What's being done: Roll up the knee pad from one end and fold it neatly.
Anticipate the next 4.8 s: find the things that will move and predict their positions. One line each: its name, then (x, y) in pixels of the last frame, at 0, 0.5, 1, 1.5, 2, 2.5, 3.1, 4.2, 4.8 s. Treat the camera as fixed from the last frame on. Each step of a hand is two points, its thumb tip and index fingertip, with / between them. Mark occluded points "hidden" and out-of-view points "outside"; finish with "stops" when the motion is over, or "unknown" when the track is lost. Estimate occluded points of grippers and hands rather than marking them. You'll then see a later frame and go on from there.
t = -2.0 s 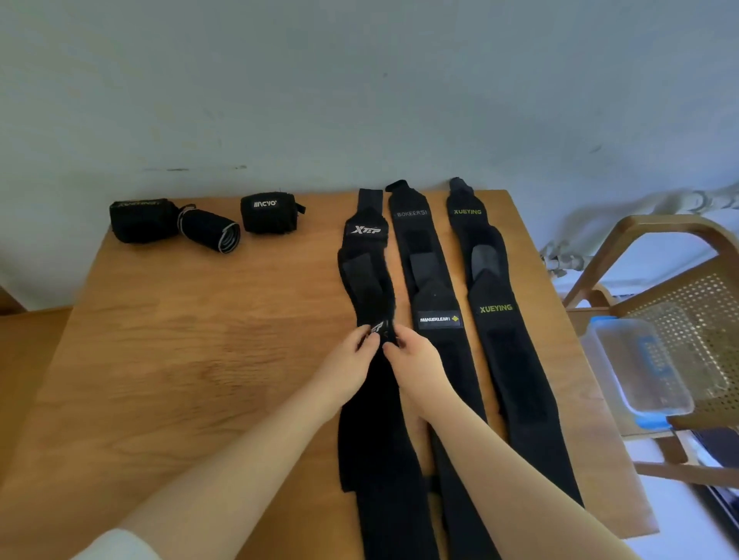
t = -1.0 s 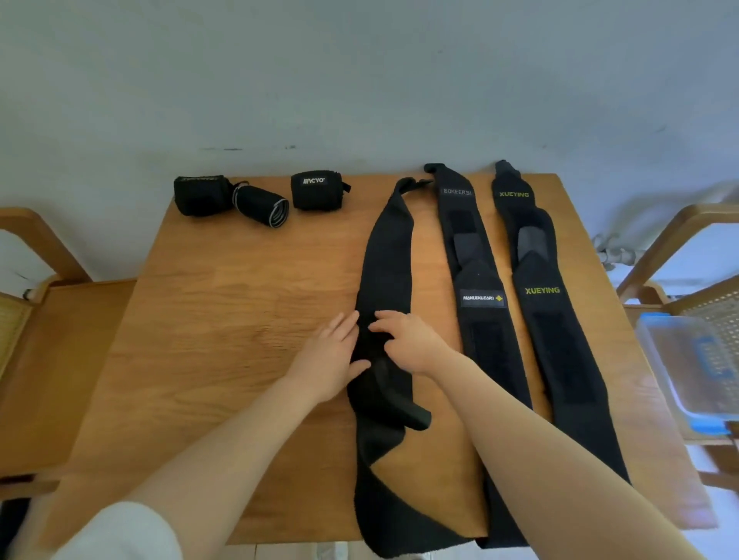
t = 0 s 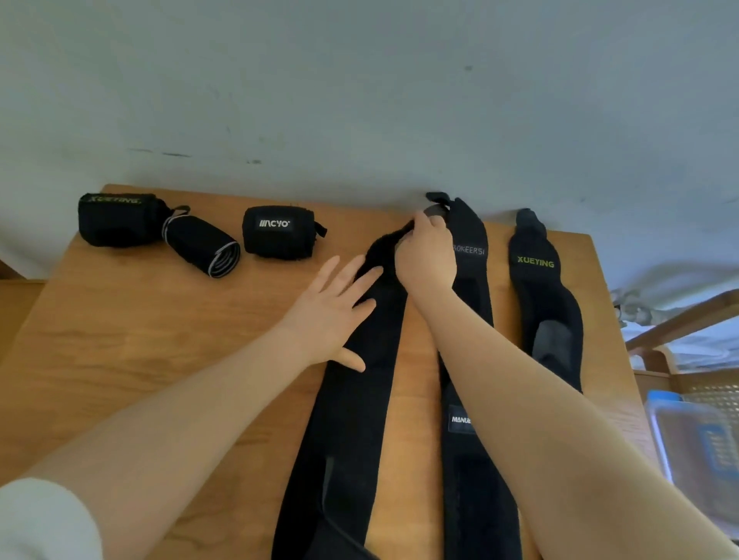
black XTEP knee wrap: (352, 398) (356, 381) (356, 411) (333, 543) outside outside (351, 538) outside outside
left hand: (370, 360)/(379, 286) (376, 355)/(380, 281) (383, 346)/(371, 269) outside outside outside outside/(332, 524) outside outside
right hand: (417, 238)/(413, 225) (408, 244)/(417, 210) (415, 301)/(420, 269) outside/(341, 530) outside outside outside/(404, 534) outside outside

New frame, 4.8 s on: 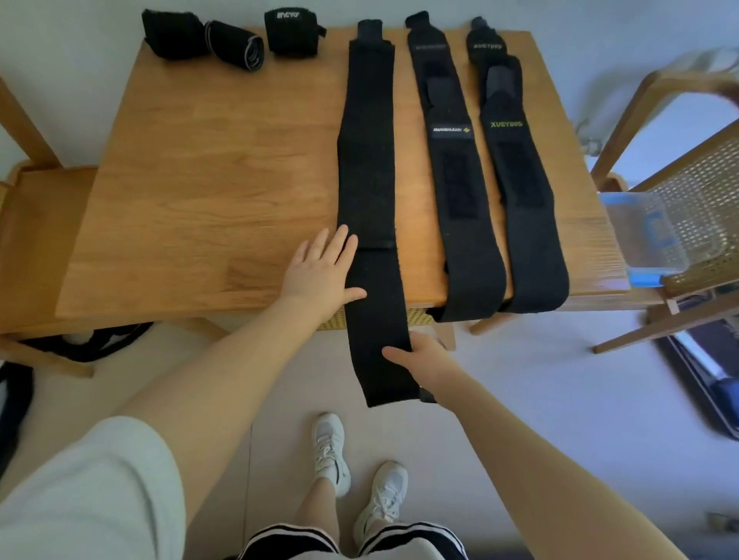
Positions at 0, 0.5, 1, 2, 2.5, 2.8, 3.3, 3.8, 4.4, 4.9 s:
black XTEP knee wrap: (371, 225) (373, 199) (363, 185) (356, 182) (357, 187) (356, 185) (361, 183) (367, 186) (372, 192) (382, 181)
left hand: (365, 285)/(354, 227) (379, 312)/(377, 306) (368, 290)/(376, 284) (363, 314)/(377, 308) (366, 320)/(369, 320) (362, 318)/(368, 316) (363, 315)/(371, 315) (374, 318)/(378, 325) (380, 324)/(384, 314) (390, 300)/(390, 299)
right hand: (381, 346)/(386, 342) (397, 290)/(396, 297) (395, 303)/(395, 304) (374, 317)/(366, 296) (373, 316)/(377, 314) (373, 312)/(377, 315) (379, 304)/(379, 308) (389, 328)/(387, 318) (403, 302)/(416, 305) (406, 295)/(402, 298)

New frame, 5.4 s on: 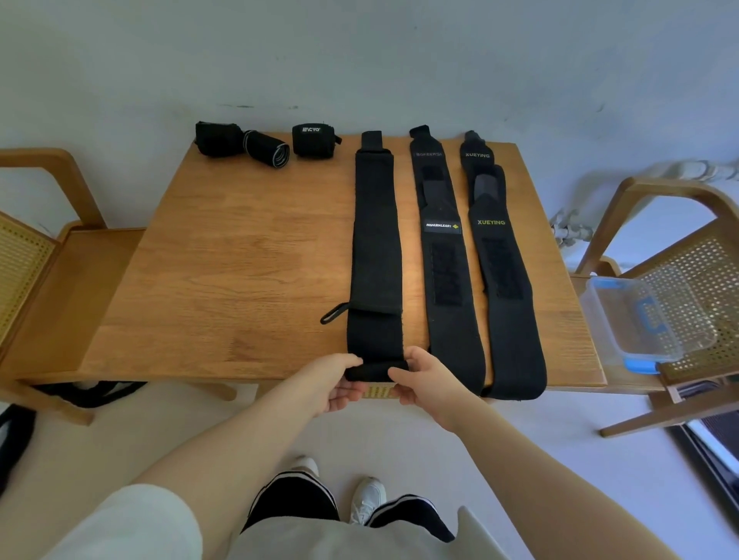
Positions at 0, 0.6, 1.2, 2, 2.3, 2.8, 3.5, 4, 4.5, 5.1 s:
black XTEP knee wrap: (376, 268) (372, 257) (368, 250) (372, 246) stops
left hand: (363, 362)/(364, 381) (367, 353)/(366, 333) (362, 331)/(369, 330) (358, 329)/(364, 325) (361, 315)/(363, 310) (364, 302)/(364, 296) (370, 313)/(371, 296) (368, 292)/(371, 286) (366, 311)/(365, 289) (364, 294)/(366, 283)
right hand: (387, 373)/(392, 353) (377, 342)/(397, 361) (372, 386)/(366, 358) (374, 342)/(365, 317) (363, 310)/(368, 301) (370, 318)/(364, 301) (373, 313)/(375, 301) (373, 308)/(374, 291) (375, 311)/(381, 292) (376, 300)/(379, 281)

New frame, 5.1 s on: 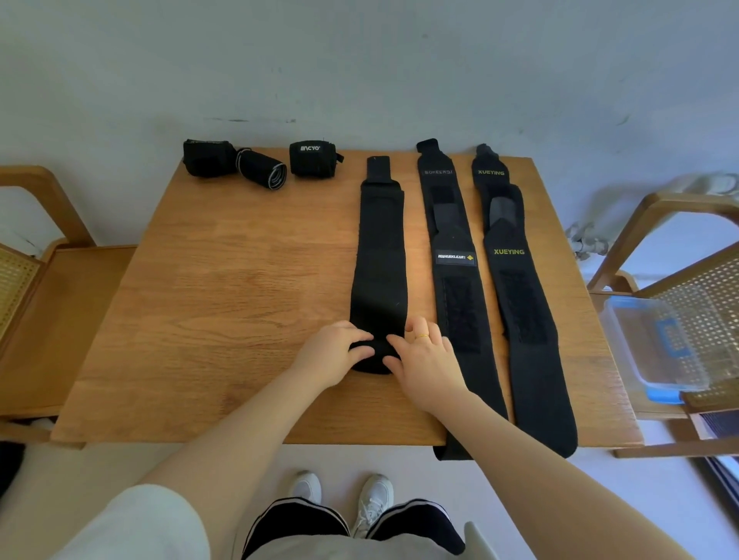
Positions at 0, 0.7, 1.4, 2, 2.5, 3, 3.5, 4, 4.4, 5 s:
black XTEP knee wrap: (380, 283) (380, 264) (379, 232) (380, 223) (398, 232) (414, 270) (408, 242) (406, 236) (400, 261) (390, 258)
left hand: (371, 342)/(372, 326) (371, 330)/(372, 291) (373, 256)/(373, 251) (371, 260)/(375, 233) (390, 199)/(382, 166) (418, 246)/(398, 221) (408, 226)/(405, 238) (405, 235)/(389, 226) (402, 257)/(383, 245) (384, 252)/(363, 227)
right hand: (385, 349)/(387, 324) (376, 313)/(375, 298) (375, 279)/(375, 257) (374, 278)/(380, 239) (410, 184)/(403, 202) (389, 197)/(406, 219) (422, 244)/(429, 200) (411, 253)/(429, 224) (417, 283)/(429, 275) (409, 279)/(414, 277)

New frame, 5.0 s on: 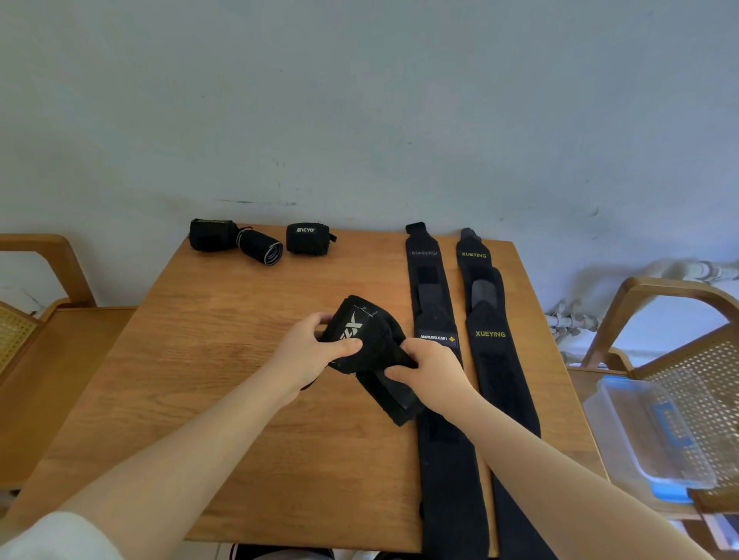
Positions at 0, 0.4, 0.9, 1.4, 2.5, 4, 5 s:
black XTEP knee wrap: (367, 344) (367, 352) (341, 353) (344, 348) (359, 339) (365, 354) (352, 331)
left hand: (360, 340)/(343, 313) (360, 346)/(345, 306) (330, 338)/(319, 324) (339, 343)/(330, 326) (359, 333)/(356, 308) (368, 353)/(359, 293) (347, 309)/(332, 286)
right hand: (386, 365)/(391, 362) (386, 374)/(387, 369) (401, 361)/(388, 354) (409, 347)/(394, 339) (377, 333)/(379, 335) (363, 317)/(371, 302) (381, 327)/(371, 338)

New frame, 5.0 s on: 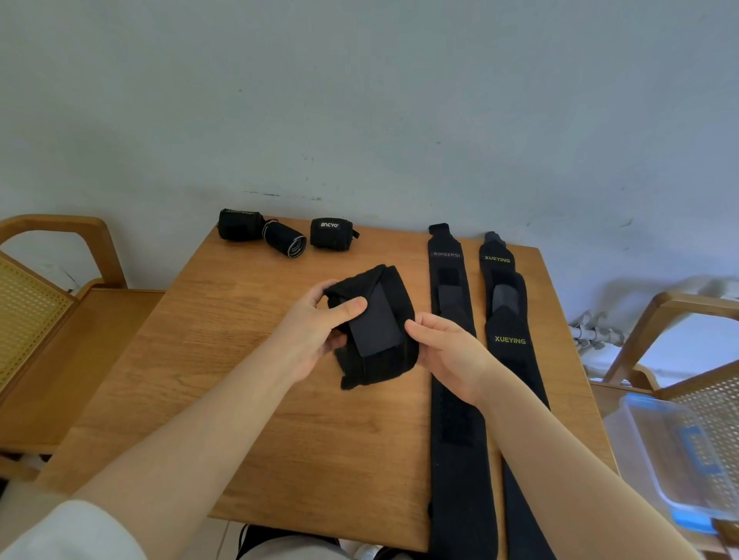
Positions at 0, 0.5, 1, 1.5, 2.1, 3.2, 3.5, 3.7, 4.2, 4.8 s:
black XTEP knee wrap: (372, 326) (368, 326) (373, 322) (376, 318) (388, 328) (386, 335) (392, 323) (391, 325) (375, 316) (354, 343)
left hand: (369, 303)/(355, 281) (362, 306)/(341, 288) (382, 307)/(357, 282) (370, 296)/(366, 301) (357, 283)/(334, 269) (384, 333)/(371, 277) (392, 318)/(379, 299) (386, 334)/(371, 280) (366, 301)/(363, 299) (339, 336)/(360, 366)
right hand: (401, 324)/(390, 334) (406, 329)/(411, 306) (384, 326)/(388, 327) (394, 322)/(394, 325) (392, 315)/(403, 285) (400, 297)/(399, 289) (402, 298)/(406, 284) (400, 298)/(399, 310) (376, 329)/(385, 312) (378, 346)/(370, 329)

